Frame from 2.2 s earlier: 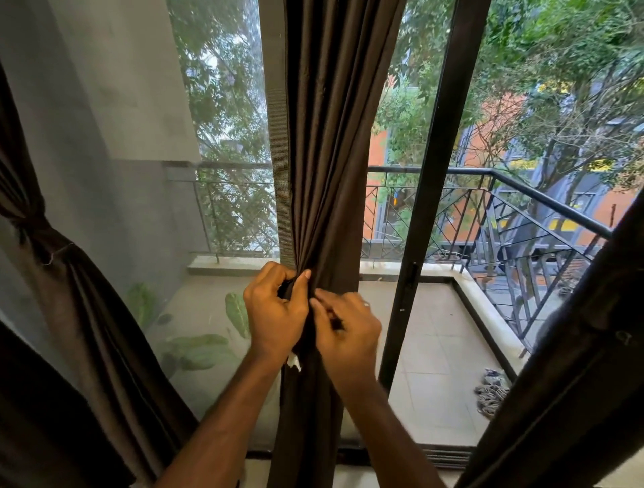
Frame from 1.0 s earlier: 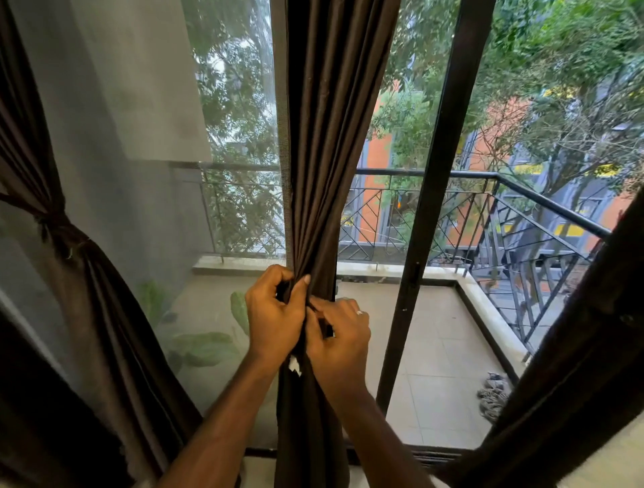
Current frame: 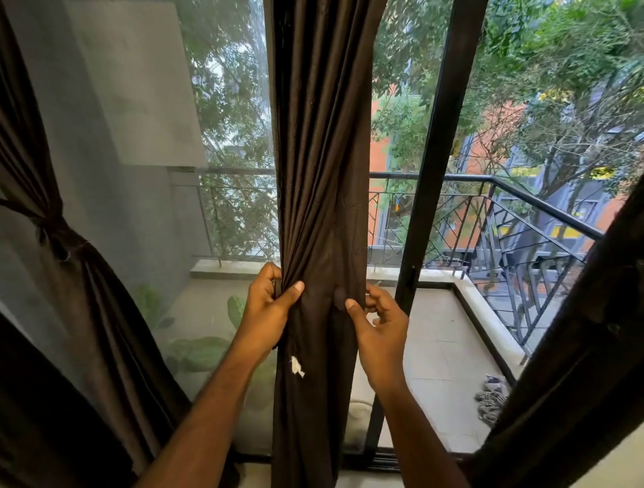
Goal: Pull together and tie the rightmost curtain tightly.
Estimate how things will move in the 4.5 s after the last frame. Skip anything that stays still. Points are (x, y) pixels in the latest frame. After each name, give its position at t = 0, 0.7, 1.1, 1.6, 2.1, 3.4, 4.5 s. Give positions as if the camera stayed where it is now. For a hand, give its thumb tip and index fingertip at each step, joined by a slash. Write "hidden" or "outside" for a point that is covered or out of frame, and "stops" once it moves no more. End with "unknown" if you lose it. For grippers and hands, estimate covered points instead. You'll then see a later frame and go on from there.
dark brown curtain: (322, 236) (308, 240) (300, 243) (293, 237) (291, 235) (298, 231) (298, 241)
left hand: (298, 285)/(295, 285) (308, 294)/(300, 286) (292, 287)/(278, 281) (281, 286)/(270, 279) (276, 286)/(270, 277) (284, 280)/(278, 292) (299, 289)/(294, 296)
right hand: (349, 300)/(360, 286) (309, 309)/(295, 306) (298, 302)/(302, 296) (287, 300)/(298, 272) (283, 298)/(294, 274) (291, 296)/(278, 314) (305, 324)/(303, 311)

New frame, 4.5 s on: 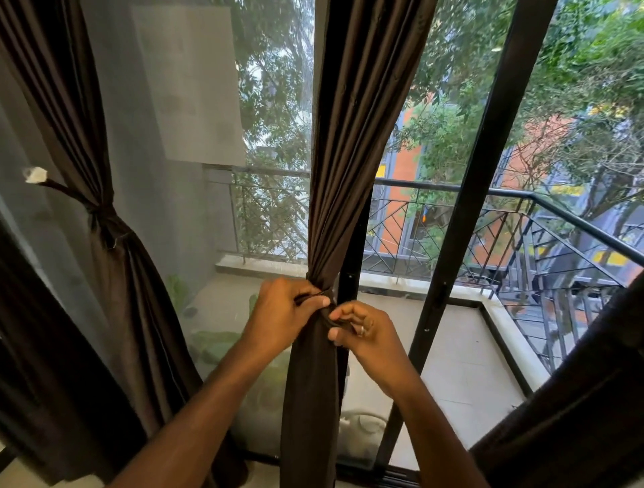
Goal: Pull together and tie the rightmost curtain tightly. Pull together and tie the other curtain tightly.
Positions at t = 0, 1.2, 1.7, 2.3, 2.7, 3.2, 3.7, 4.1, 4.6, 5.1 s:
dark brown curtain: (331, 247) (332, 244) (337, 244) (345, 248) (340, 245) (342, 245) (339, 233) (344, 241) (380, 216) hidden
left hand: (329, 296)/(323, 303) (325, 300)/(317, 300) (333, 295)/(328, 288) (341, 291)/(327, 297) (331, 271)/(315, 289) (338, 278)/(331, 290) (329, 246)/(323, 271) (326, 239)/(321, 262) (376, 228)/(358, 237) (629, 177)/(585, 189)
right hand: (332, 332)/(330, 319) (332, 300)/(321, 289) (335, 297)/(320, 292) (345, 301)/(342, 310) (342, 299)/(350, 301) (335, 292)/(344, 294) (354, 280)/(348, 297) (353, 294)/(350, 313) (374, 268)/(386, 252) outside

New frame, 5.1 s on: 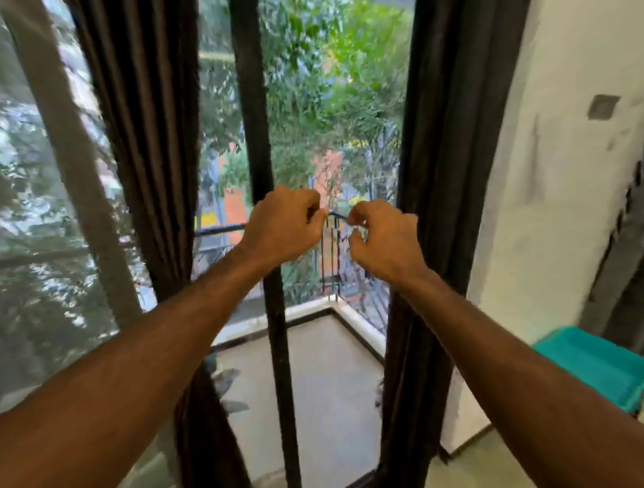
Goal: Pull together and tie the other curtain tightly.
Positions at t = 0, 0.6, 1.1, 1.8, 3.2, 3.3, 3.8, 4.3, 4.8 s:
dark brown curtain: (443, 221) (443, 221) outside outside outside outside outside outside outside
left hand: (325, 208)/(307, 221) (463, 64)/(443, 72) outside outside outside outside outside outside outside
right hand: (356, 237)/(349, 224) (497, 74)/(493, 72) outside outside outside outside outside outside outside

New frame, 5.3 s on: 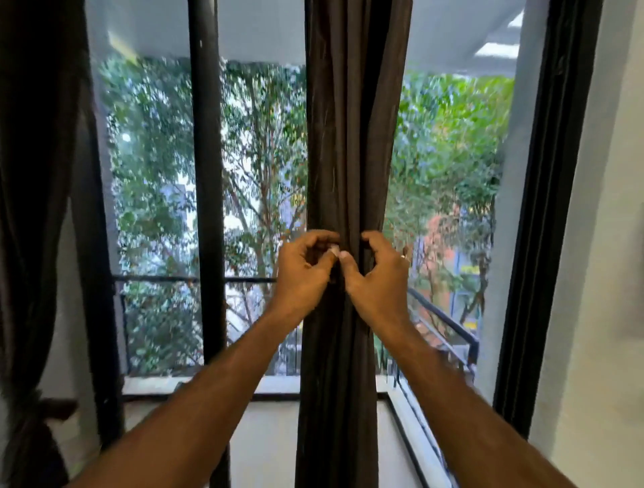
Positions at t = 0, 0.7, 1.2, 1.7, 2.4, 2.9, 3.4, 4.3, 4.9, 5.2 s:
dark brown curtain: (347, 231) (342, 336) (332, 349) (338, 363) (334, 365) (337, 365) (334, 365) (350, 371) (360, 375) (341, 373)
left hand: (335, 249)/(338, 238) (306, 376)/(304, 377) (296, 386)/(293, 386) (305, 399)/(306, 398) (282, 393)/(283, 397) (299, 398)/(305, 395) (287, 394)/(286, 405) (311, 406)/(307, 419) (299, 394)/(284, 416) (305, 398)/(292, 419)
right hand: (340, 251)/(351, 240) (333, 398)/(330, 378) (325, 410)/(326, 406) (311, 418)/(306, 427) (338, 417)/(340, 426) (314, 417)/(308, 423) (334, 415)/(361, 404) (316, 434)/(310, 442) (401, 431)/(443, 419) (371, 439)/(365, 427)

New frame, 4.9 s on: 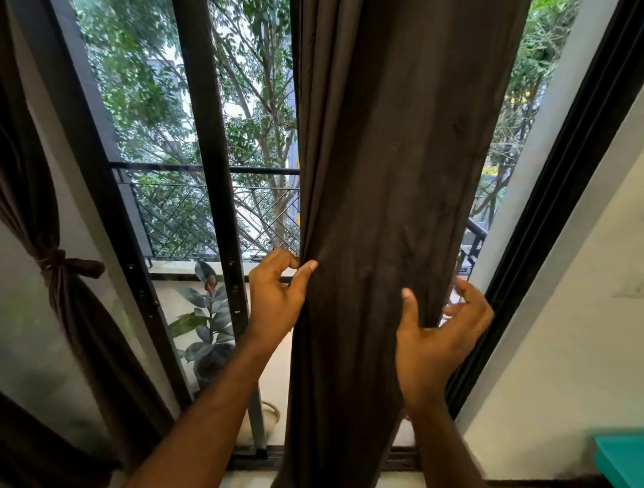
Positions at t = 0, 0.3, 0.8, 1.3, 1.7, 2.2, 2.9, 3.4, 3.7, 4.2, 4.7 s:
dark brown curtain: (372, 241) (353, 240) (332, 235) (335, 237) (330, 234) (326, 228) (327, 229) (328, 225) (325, 226) (315, 230) (315, 235)
left hand: (311, 258)/(296, 275) (316, 263)/(304, 278) (312, 263)/(308, 281) (306, 268)/(317, 279) (305, 283)/(311, 275) (319, 255)/(317, 268) (287, 259)/(290, 265) (292, 248)/(287, 258) (307, 260)/(298, 272) (308, 254)/(302, 270) (332, 274)/(321, 281)
right hand: (409, 291)/(452, 282) (379, 297)/(373, 287) (319, 290)/(316, 287) (314, 281)/(318, 282) (321, 278)/(323, 272) (311, 281)/(303, 287) (339, 281)/(336, 270) (355, 252)/(354, 279) (355, 263)/(342, 263) (312, 287)/(308, 303) (310, 301)/(298, 301)

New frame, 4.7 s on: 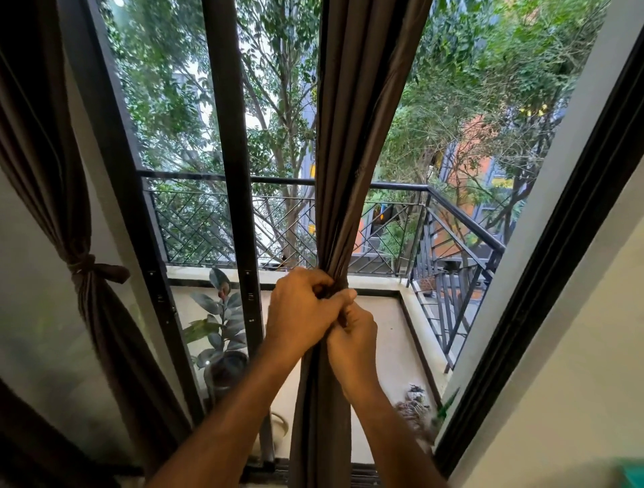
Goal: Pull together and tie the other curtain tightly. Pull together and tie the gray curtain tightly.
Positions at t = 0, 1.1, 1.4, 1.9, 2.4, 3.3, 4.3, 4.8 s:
dark brown curtain: (335, 247) (332, 249) (340, 249) (329, 246) (316, 242) (320, 230) (344, 233) (355, 244)
left hand: (352, 286)/(341, 293) (329, 286)/(332, 294) (341, 293)/(332, 295) (331, 277)/(328, 285) (323, 261)/(312, 275) (306, 249)/(314, 261) (328, 233)/(318, 228) (567, 330)/(551, 329)
right hand: (328, 313)/(317, 312) (349, 283)/(336, 273) (345, 294)/(332, 281) (342, 285)/(332, 276) (327, 288)/(332, 294) (334, 267)/(336, 289) (369, 263)/(365, 266) (584, 342)/(583, 337)

